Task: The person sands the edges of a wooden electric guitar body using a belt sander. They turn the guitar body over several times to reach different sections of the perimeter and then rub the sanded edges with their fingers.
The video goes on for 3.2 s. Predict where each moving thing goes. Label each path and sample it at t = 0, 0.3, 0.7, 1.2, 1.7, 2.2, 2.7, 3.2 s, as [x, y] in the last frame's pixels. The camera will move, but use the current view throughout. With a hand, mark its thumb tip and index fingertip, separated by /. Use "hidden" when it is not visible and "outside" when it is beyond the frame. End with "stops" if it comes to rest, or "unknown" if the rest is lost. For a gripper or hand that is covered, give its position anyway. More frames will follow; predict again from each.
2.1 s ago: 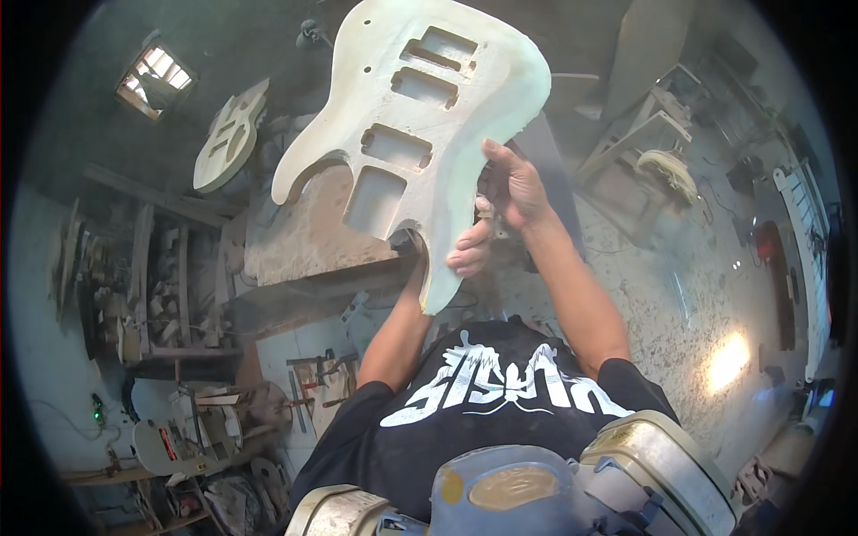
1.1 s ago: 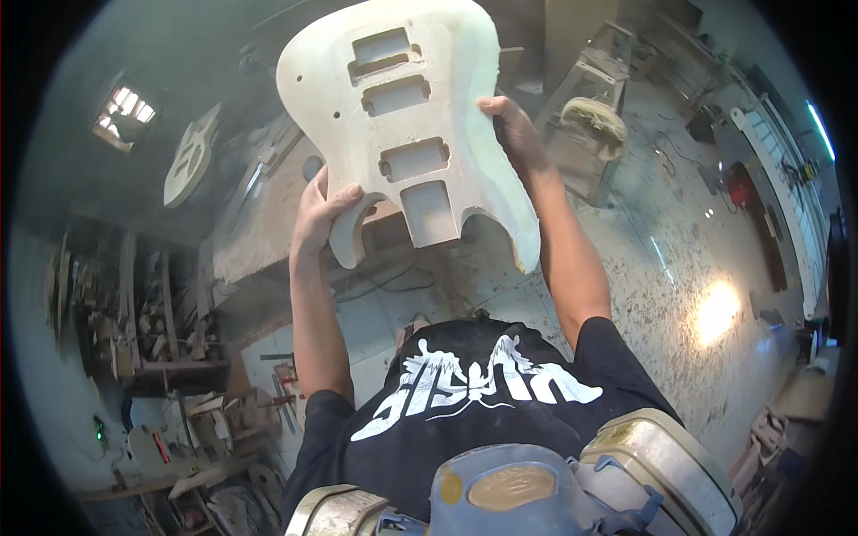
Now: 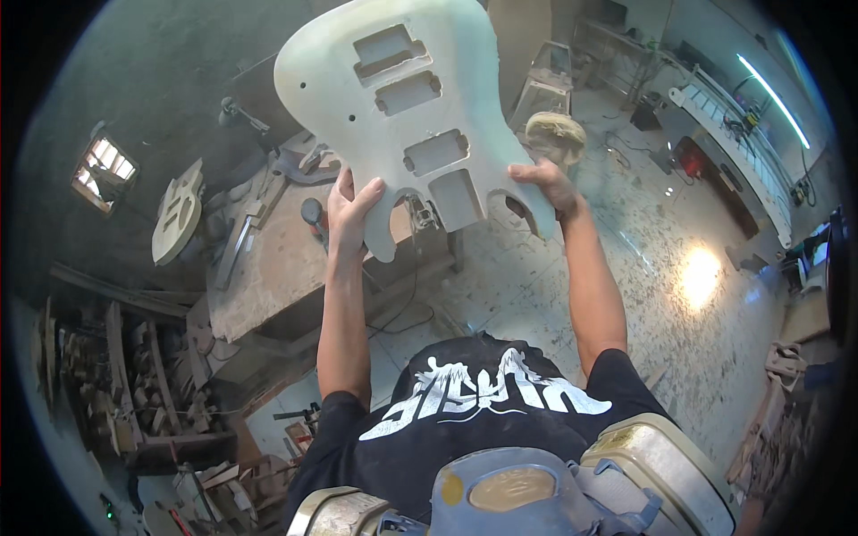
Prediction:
pale wooden electric guitar body: [417, 121] [418, 124] [424, 126] [430, 123] [452, 117] [466, 123] [440, 123] [437, 125]
left hand: [376, 182]/[372, 155] [381, 179]/[379, 161] [388, 178]/[383, 162] [391, 175]/[388, 155] [402, 171]/[403, 148] [405, 148]/[411, 136] [397, 119]/[387, 113] [355, 102]/[364, 110]
right hand: [508, 171]/[493, 155] [508, 172]/[491, 170] [508, 178]/[492, 176] [510, 184]/[501, 180] [514, 194]/[512, 179] [530, 201]/[533, 187] [520, 194]/[517, 171] [518, 198]/[514, 183]

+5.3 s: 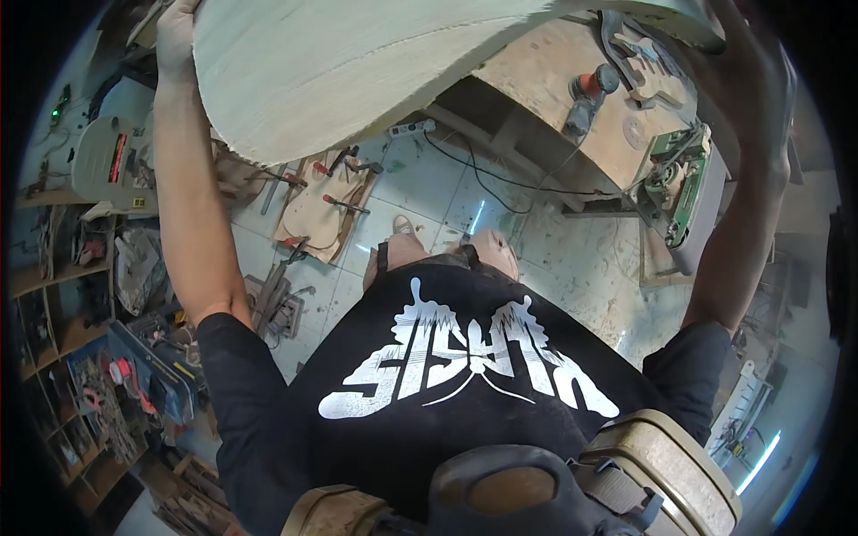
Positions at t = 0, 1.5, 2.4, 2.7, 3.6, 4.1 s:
pale wooden electric guitar body: [382, 40] outside outside outside [424, 35] [500, 37]

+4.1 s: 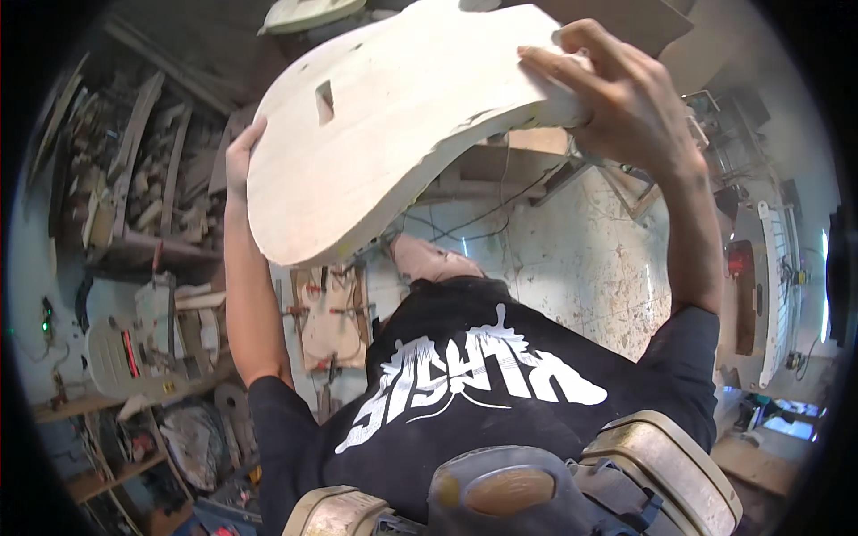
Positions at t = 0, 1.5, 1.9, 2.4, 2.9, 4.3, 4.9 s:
pale wooden electric guitar body: [399, 107] [677, 104] [681, 100] [685, 102] [688, 102] [678, 99] [679, 97]
left hand: [265, 115]/[298, 103] [601, 20]/[577, 39] [607, 16]/[586, 33] [617, 23]/[600, 37] [634, 26]/[615, 37] [608, 22]/[603, 36] [610, 21]/[607, 37]
right hand: [565, 99]/[519, 56] [737, 128]/[730, 137] [748, 141]/[738, 131] [744, 137]/[734, 141] [737, 142]/[729, 138] [732, 134]/[731, 137] [731, 133]/[731, 137]

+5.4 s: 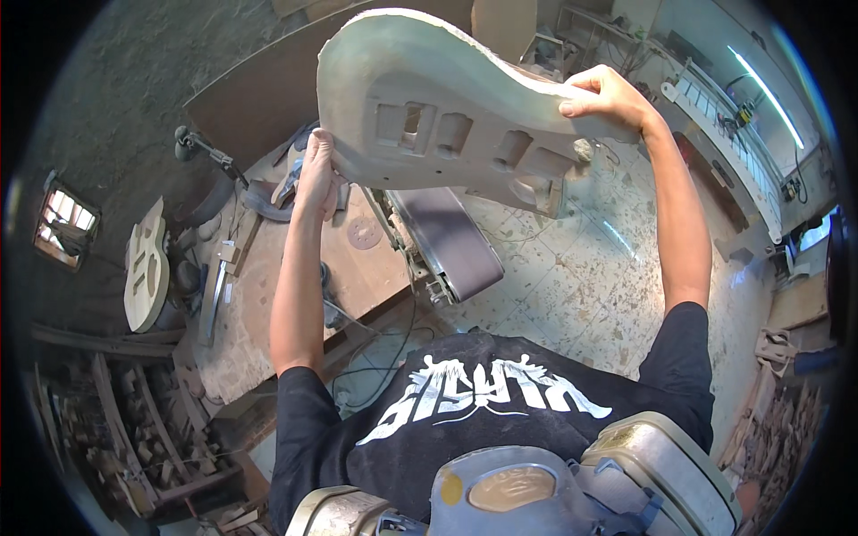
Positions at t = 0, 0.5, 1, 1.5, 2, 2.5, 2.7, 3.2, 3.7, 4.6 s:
pale wooden electric guitar body: [463, 131] [437, 180] [449, 211] [447, 211] [482, 202] [449, 210] [468, 206] [478, 200] [450, 209] [414, 243]
left hand: [319, 128]/[336, 123] [313, 158]/[332, 159] [361, 200]/[359, 170] [391, 174]/[371, 162] [435, 164]/[414, 145] [405, 171]/[381, 156] [424, 167]/[402, 149] [435, 162]/[411, 146] [403, 176]/[375, 163] [347, 229]/[323, 238]
right hand: [565, 114]/[573, 109] [554, 189]/[539, 154] [542, 225]/[521, 188] [538, 230]/[516, 187] [567, 223]/[548, 180] [543, 230]/[526, 183] [558, 234]/[542, 185] [567, 226]/[552, 178] [552, 220]/[526, 179] [504, 181]/[468, 165]

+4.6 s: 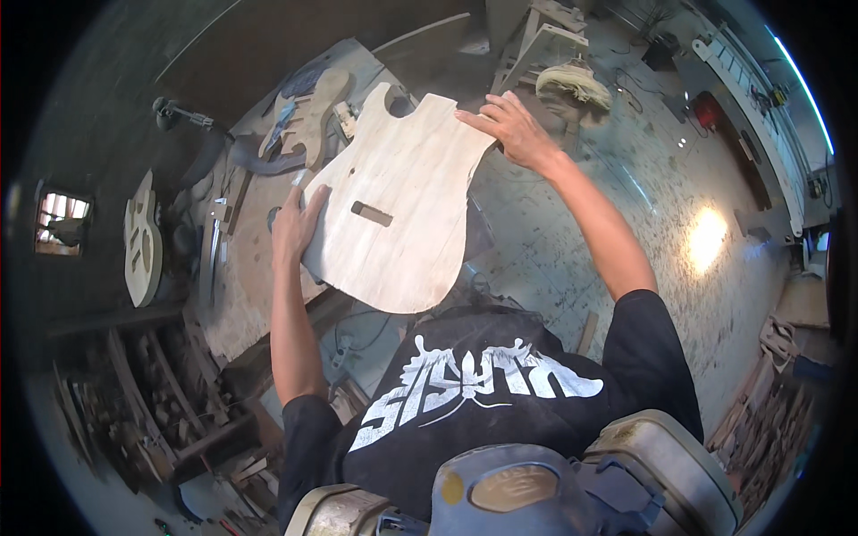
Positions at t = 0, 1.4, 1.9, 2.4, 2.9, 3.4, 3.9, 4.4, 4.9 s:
pale wooden electric guitar body: [399, 198] [385, 216] [384, 213] [435, 181] [415, 189] [372, 209] [407, 187] [466, 158] [477, 154]
left hand: [325, 187]/[305, 195] [308, 214]/[293, 225] [308, 212]/[294, 224] [360, 158]/[337, 160] [347, 158]/[324, 154] [304, 179]/[288, 174] [342, 150]/[324, 146] [408, 112]/[388, 97] [424, 105]/[403, 84]
right hand: [505, 128]/[460, 111] [475, 129]/[431, 115] [477, 130]/[432, 117] [546, 139]/[506, 115] [537, 144]/[497, 118] [495, 160]/[451, 135] [533, 158]/[494, 128] [587, 199]/[566, 150] [597, 204]/[581, 155]

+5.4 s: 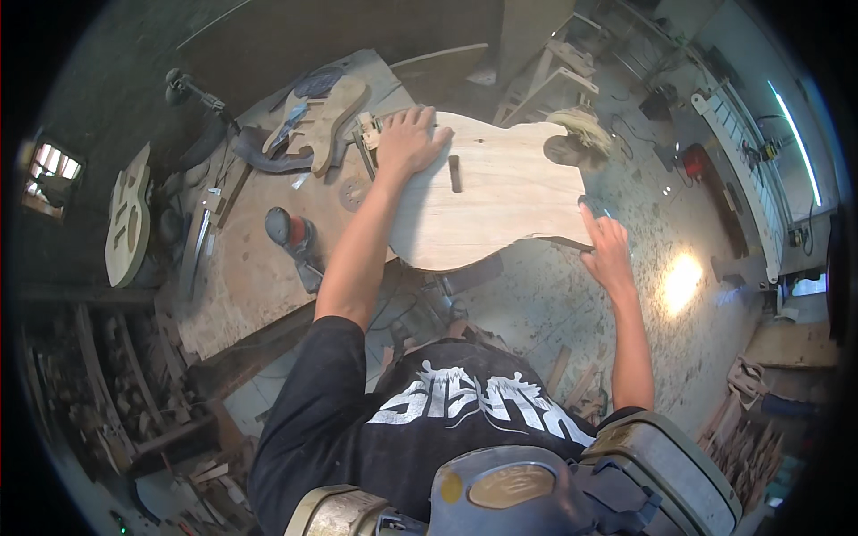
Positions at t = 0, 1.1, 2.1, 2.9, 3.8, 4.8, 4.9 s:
pale wooden electric guitar body: [488, 186] [402, 201] [390, 207] [400, 204] [508, 186] [389, 199] [402, 197]
left hand: [447, 131]/[428, 106] [339, 160]/[322, 147] [322, 168]/[306, 156] [333, 162]/[315, 150] [454, 135]/[426, 112] [326, 159]/[305, 144] [337, 157]/[315, 142]
right hand: [588, 252]/[584, 205] [539, 216]/[511, 176] [511, 225]/[496, 183] [517, 227]/[506, 184] [608, 235]/[602, 191] [500, 224]/[497, 179] [510, 222]/[508, 178]

